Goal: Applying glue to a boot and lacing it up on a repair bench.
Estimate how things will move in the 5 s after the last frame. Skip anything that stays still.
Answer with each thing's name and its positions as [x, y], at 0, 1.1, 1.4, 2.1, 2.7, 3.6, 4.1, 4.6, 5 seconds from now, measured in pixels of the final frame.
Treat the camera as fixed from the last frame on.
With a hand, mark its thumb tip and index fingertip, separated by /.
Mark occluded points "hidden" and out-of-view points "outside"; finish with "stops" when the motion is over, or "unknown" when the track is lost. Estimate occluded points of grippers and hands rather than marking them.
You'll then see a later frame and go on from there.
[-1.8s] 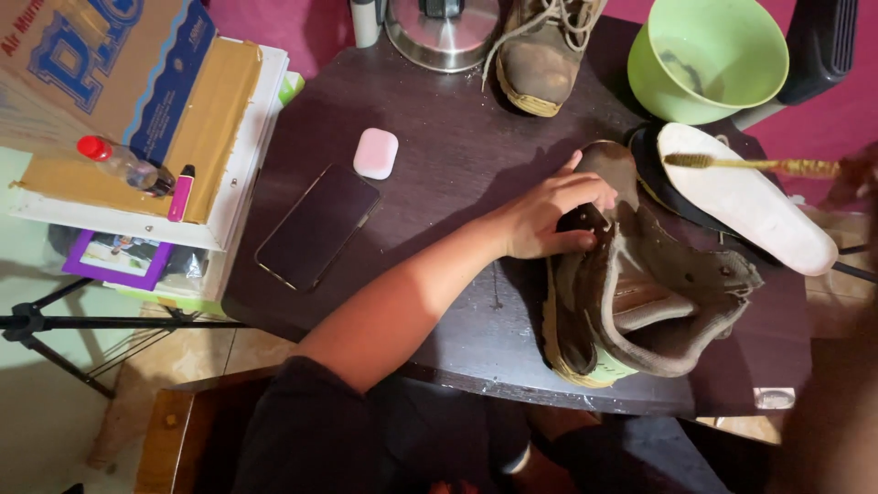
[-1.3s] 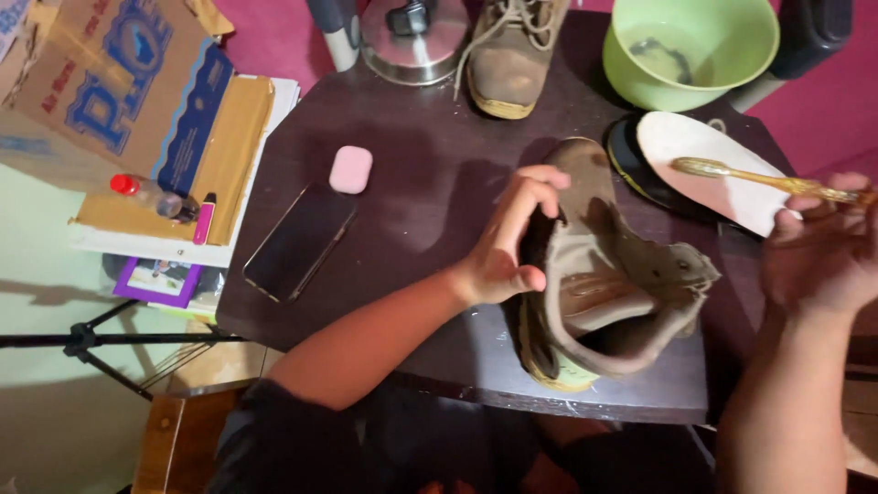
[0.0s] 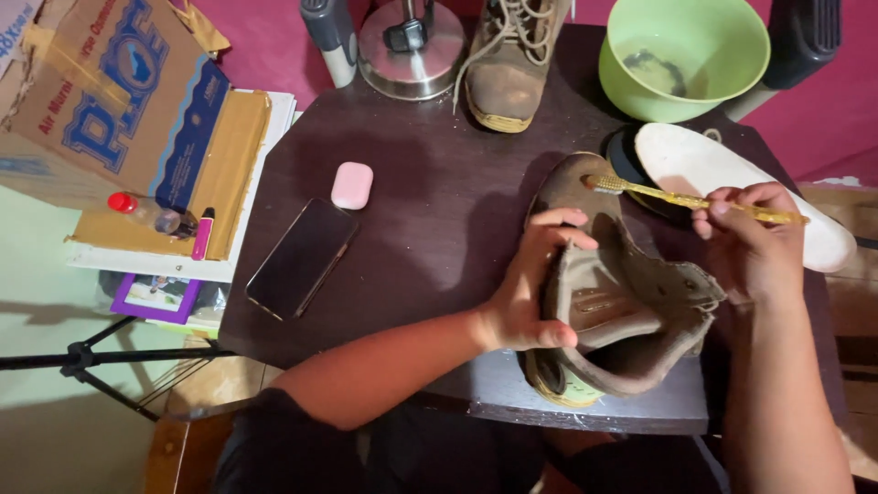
brown boot without laces: [604, 288] [589, 287] [591, 288] [539, 266] [525, 248] [528, 255] [535, 309] [529, 279] [553, 301]
brown boot with laces: [512, 62] [512, 62] [512, 62] [512, 62] [512, 62] [512, 62] [512, 62] [512, 62] [509, 44]
yellow toothbrush: [693, 202] [654, 201] [677, 224] [725, 252] [735, 248] [772, 278] [809, 353] [754, 316] [814, 430]
left hand: [569, 340]/[587, 245] [563, 325]/[593, 255] [565, 325]/[594, 254] [478, 196]/[535, 208] [447, 149]/[500, 168] [456, 152]/[512, 179] [511, 211]/[566, 228] [541, 110]/[482, 70] [530, 119]/[495, 75]
right hand: [708, 210]/[736, 207] [677, 211]/[705, 224] [703, 215]/[734, 223] [748, 247]/[776, 243] [750, 252]/[780, 249] [858, 218]/[870, 205] [648, 343]/[631, 261] [605, 334]/[600, 240] [626, 394]/[649, 295]

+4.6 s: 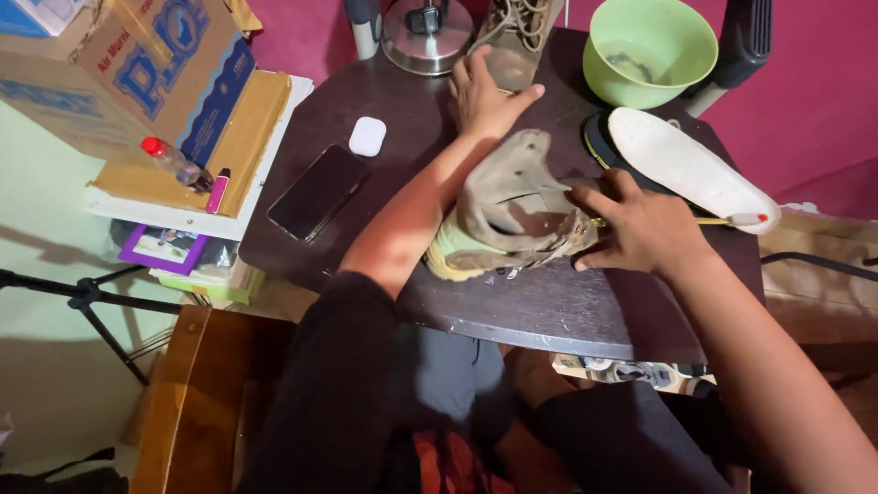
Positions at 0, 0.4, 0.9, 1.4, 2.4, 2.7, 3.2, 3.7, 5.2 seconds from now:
brown boot without laces: [519, 220] [534, 235] [552, 243] [539, 133] [528, 41] stops
brown boot with laces: [516, 41] [512, 33] [475, 73] [371, 115] [494, 190] [527, 191] [543, 199] stops
yellow toothbrush: [686, 221] [724, 294] [701, 302] [658, 261] [678, 186] [693, 154] [690, 182] stops
beige shoelace: [519, 19] [519, 19] [452, 62] [342, 108] [474, 188] [514, 193] [540, 200] [538, 180] [546, 179]
left hand: [537, 87]/[491, 51] [528, 97]/[501, 59] [467, 167]/[435, 131] [372, 250]/[323, 202] [474, 291]/[436, 247] [525, 311]/[473, 260] [520, 134]/[494, 156] [515, 138]/[506, 144] [515, 148]/[528, 117]
right hand: [579, 271]/[579, 192] [593, 318]/[616, 237] [618, 328]/[632, 251] [546, 243]/[590, 200] [762, 169]/[753, 147] [754, 147]/[766, 154] [736, 156]/[761, 159] [583, 164]/[595, 165] [617, 183]/[599, 170]

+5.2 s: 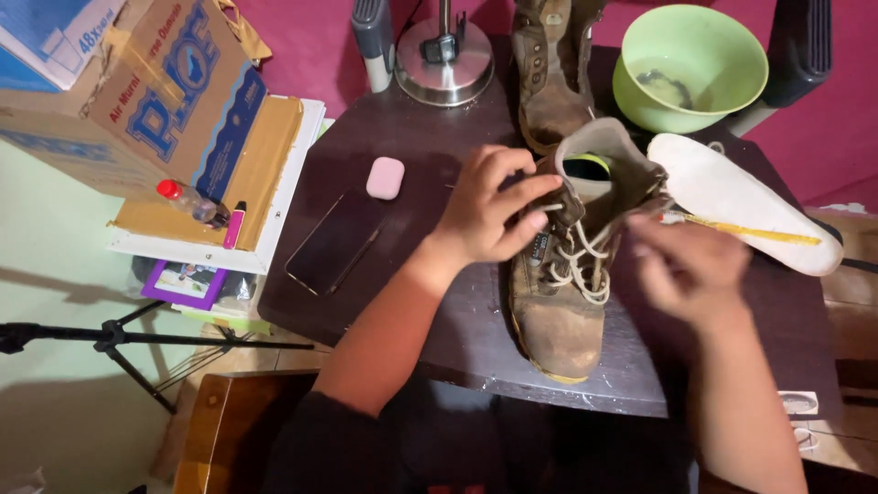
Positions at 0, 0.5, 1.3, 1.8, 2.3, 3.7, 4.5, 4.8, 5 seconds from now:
beige shoelace: [582, 254] [557, 257] [558, 267] [571, 275] [576, 267] [586, 303] [591, 298] [595, 298] [597, 302]
left hand: [543, 210]/[557, 178] [553, 222]/[589, 188] [546, 220]/[580, 196] [539, 214]/[572, 191] [531, 222]/[560, 196] [619, 200]/[629, 206] [606, 230]/[602, 233] [609, 275]/[606, 237] [621, 234]/[622, 221]
right hand: [658, 239]/[638, 226] [577, 241]/[583, 222] [569, 243]/[579, 216] [591, 314]/[585, 297] [598, 296]/[594, 305] [674, 221]/[683, 220] [663, 235]/[662, 206] [666, 233]/[664, 203] [665, 239]/[657, 204]

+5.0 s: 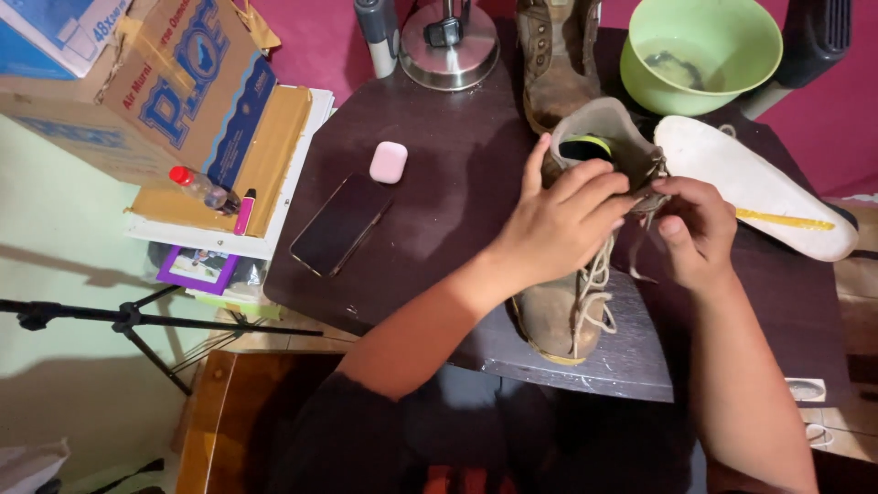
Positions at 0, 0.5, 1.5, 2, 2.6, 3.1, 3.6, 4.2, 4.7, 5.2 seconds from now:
beige shoelace: [594, 281] [598, 278] [597, 289] [594, 283] [592, 265] [572, 265] [577, 285] [576, 291] stops
left hand: [622, 215]/[623, 201] [625, 208]/[628, 181] [628, 230]/[625, 228] [625, 219]/[612, 217] [557, 238]/[539, 241] [568, 197]/[598, 142] [584, 254]/[588, 226] [550, 366]/[571, 327] [524, 334]/[535, 329] [506, 344]/[512, 343]
right hand: [668, 221]/[662, 186] [673, 223]/[667, 188] [691, 220]/[680, 190] [684, 222]/[673, 196] [630, 242]/[635, 200] [608, 240]/[597, 217] [656, 319]/[655, 306] [608, 273]/[599, 250] [595, 280]/[588, 262] [593, 271]/[584, 253]

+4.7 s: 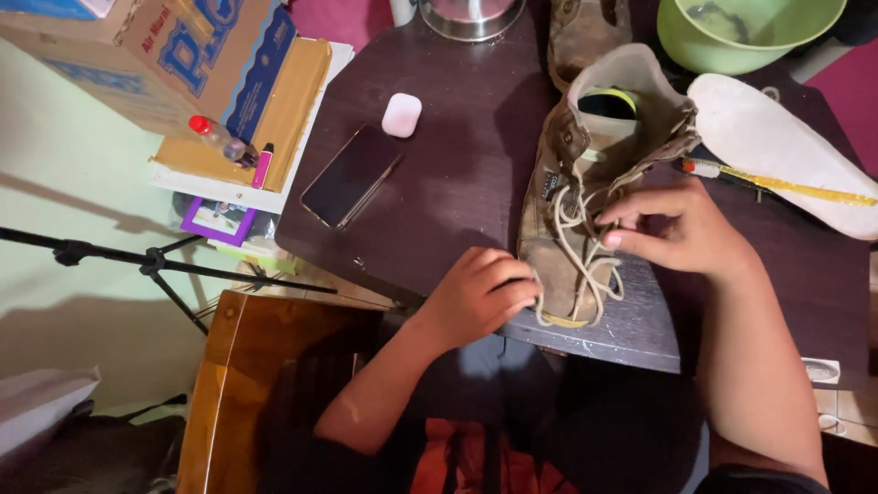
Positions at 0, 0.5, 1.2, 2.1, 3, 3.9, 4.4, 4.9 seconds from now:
beige shoelace: [582, 250] [583, 254] [581, 250] [538, 207] [597, 223] [581, 218] [604, 218] [607, 221]
left hand: [527, 293]/[539, 288] [509, 302]/[515, 302] [592, 310]/[562, 289] [443, 264]/[442, 270] [589, 182]/[601, 159] [580, 185]/[584, 169] [584, 191]/[590, 163] [574, 189]/[601, 170]
right hand: [605, 242]/[600, 225] [604, 233]/[597, 214] [588, 208]/[581, 197] [589, 209]/[583, 205] [646, 207]/[649, 226] [593, 199]/[595, 186] [639, 211]/[652, 203] [627, 217]/[624, 221]

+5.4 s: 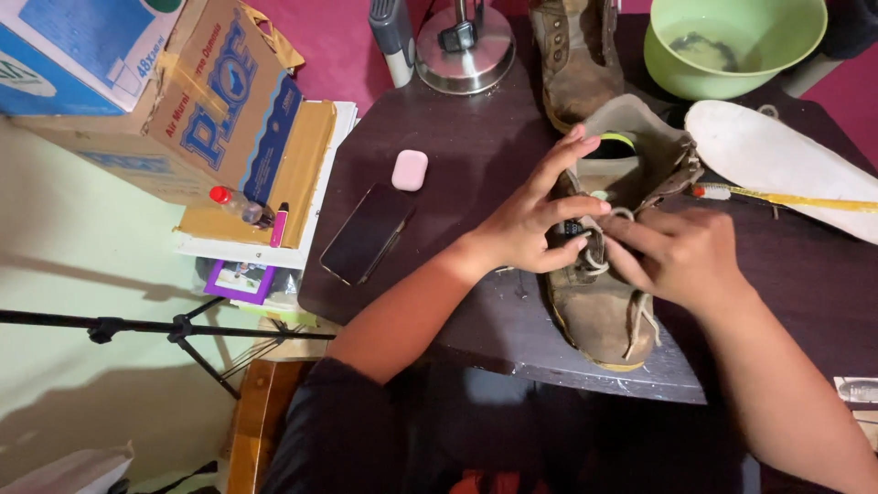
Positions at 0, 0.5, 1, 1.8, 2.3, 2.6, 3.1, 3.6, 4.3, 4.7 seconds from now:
beige shoelace: [601, 258] [624, 248] [636, 267] [648, 274] [651, 272] [647, 271] [637, 265] [631, 267] [668, 237] [627, 257]
left hand: [589, 230]/[607, 209] [582, 232]/[599, 205] [578, 232]/[591, 199] [625, 247]/[634, 243] [622, 251]/[612, 241] [616, 239]/[612, 252] [616, 229]/[605, 236] [599, 227]/[595, 238] [607, 234]/[597, 243] [598, 241]/[598, 240]
right hand: [612, 232]/[605, 218] [732, 215]/[748, 195] [725, 216]/[723, 226] [678, 222]/[676, 228] [659, 229]/[651, 224] [672, 219]/[659, 224] [639, 242]/[662, 226] [652, 260]/[656, 219] [771, 170]/[822, 143] [673, 220]/[691, 172]

